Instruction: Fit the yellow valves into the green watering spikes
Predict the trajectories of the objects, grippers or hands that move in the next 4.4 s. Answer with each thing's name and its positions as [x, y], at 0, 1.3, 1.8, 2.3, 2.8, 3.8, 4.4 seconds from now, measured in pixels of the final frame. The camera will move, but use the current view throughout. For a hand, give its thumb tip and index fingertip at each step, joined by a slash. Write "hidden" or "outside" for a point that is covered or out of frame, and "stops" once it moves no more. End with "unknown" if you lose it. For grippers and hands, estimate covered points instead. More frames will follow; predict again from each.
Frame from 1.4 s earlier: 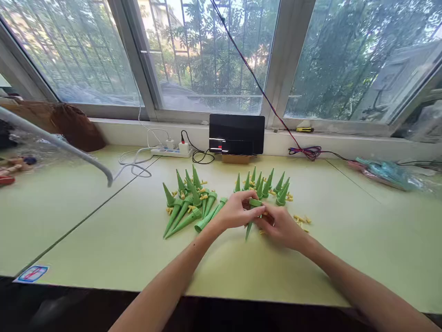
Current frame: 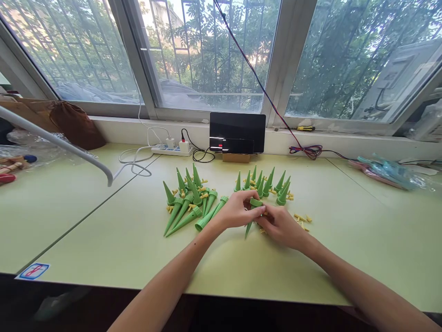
left hand: [266, 209]/[259, 208] [268, 200]/[260, 201] stops
right hand: [257, 215]/[265, 223] [262, 203]/[261, 212] [263, 204]/[265, 221] [262, 203]/[263, 215] [263, 204]/[267, 224] [261, 206]/[264, 218] [261, 207]/[265, 221]

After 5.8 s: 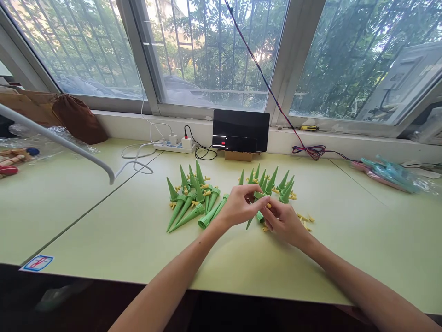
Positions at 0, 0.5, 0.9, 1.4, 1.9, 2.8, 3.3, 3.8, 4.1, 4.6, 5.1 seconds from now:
green watering spike: [254, 208] [262, 198] [266, 194] [265, 190] [267, 193] [277, 206] [277, 204] stops
yellow valve: [269, 205] [271, 195] [268, 191] [269, 191] hidden hidden hidden hidden [284, 209] stops
left hand: [272, 200]/[264, 201] [269, 192]/[267, 199] [270, 195]/[268, 196] [266, 194]/[265, 184] [259, 189]/[259, 184] [266, 212]/[258, 219] [267, 215]/[259, 219] [264, 216]/[254, 222] [265, 211]/[255, 220] [264, 209]/[253, 222] [262, 192]/[254, 204]
right hand: [262, 206]/[265, 216] [262, 205]/[265, 192] [264, 201]/[266, 188] [265, 200]/[268, 187] [268, 198]/[267, 187] [276, 199]/[281, 207] [274, 196]/[279, 202] [266, 217]/[268, 230] [248, 238]/[260, 251] [250, 251]/[259, 263] [265, 147]/[265, 149]

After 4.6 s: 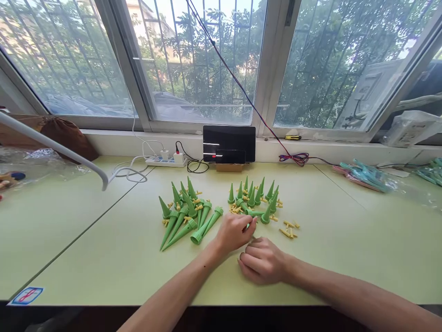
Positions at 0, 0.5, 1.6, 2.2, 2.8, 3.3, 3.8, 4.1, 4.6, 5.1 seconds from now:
left hand: [255, 220]/[246, 234] [252, 205]/[245, 217] [207, 158]/[212, 155] [211, 154]/[215, 154] [214, 152]/[217, 153] [211, 158]/[214, 158] [209, 158]/[213, 159] [209, 160]/[213, 159] [225, 154]/[225, 158] [228, 191]/[229, 190]
right hand: [243, 263]/[252, 274] [254, 160]/[254, 161] [236, 160]/[245, 159] [234, 164]/[247, 149] [238, 166]/[240, 151] [238, 164]/[238, 151] [232, 159]/[239, 149] [248, 159]/[253, 146] [253, 154]/[255, 152] [239, 220]/[238, 227]

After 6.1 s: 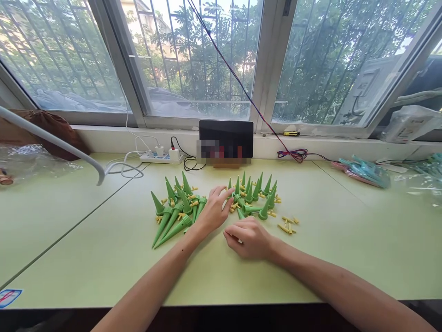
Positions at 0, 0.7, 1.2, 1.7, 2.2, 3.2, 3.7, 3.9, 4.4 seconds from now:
left hand: [232, 199]/[236, 190] [234, 202]/[243, 197] [235, 208]/[244, 203] [237, 209]/[240, 208] [237, 209]/[239, 204] [236, 201]/[236, 196] [237, 203]/[237, 197] [237, 206]/[240, 198] [234, 200]/[238, 197]
right hand: [229, 235]/[233, 243] [227, 242]/[233, 249] [227, 243]/[233, 251] stops

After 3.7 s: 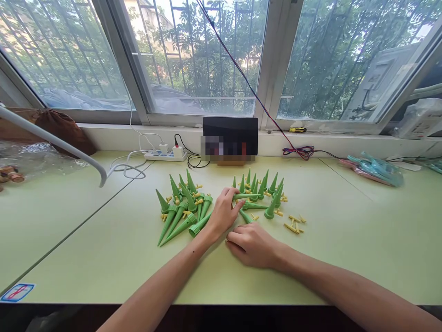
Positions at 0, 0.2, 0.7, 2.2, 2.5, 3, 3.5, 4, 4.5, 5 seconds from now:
green watering spike: [199, 225] [199, 225] [199, 225] [201, 225] [198, 219] [233, 176] [232, 187] [230, 183] [232, 185] [232, 187]
left hand: [242, 201]/[241, 195] [241, 204]/[245, 196] [239, 198]/[243, 195] [202, 228]/[202, 223] [198, 224]/[198, 218] [230, 177]/[233, 178] [227, 181]/[231, 188] [232, 184]/[233, 188] stops
right hand: [230, 243]/[237, 249] [231, 243]/[237, 250] [231, 244]/[238, 251] [229, 244]/[237, 250] [229, 243]/[236, 249] [236, 227]/[238, 236] [259, 196]/[254, 195] [258, 210]/[253, 214] [260, 212]/[256, 216] [248, 227]/[261, 219]

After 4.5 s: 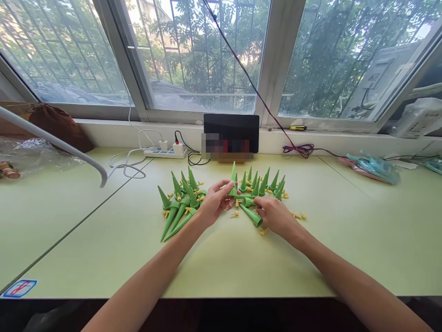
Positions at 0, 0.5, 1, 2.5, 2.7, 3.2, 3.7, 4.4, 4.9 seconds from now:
green watering spike: [233, 182] [234, 183] [235, 185] [244, 192] stops
yellow valve: [263, 231] [263, 231] hidden [247, 204] stops
left hand: [236, 182]/[237, 186] [237, 183]/[236, 187] [238, 184]/[237, 189] [246, 193]/[245, 197] stops
right hand: [260, 209]/[256, 213] [248, 223]/[261, 215] [257, 227]/[256, 218] [246, 211]/[245, 203] [246, 210]/[245, 202] [246, 211]/[245, 203] [246, 207]/[242, 199] stops

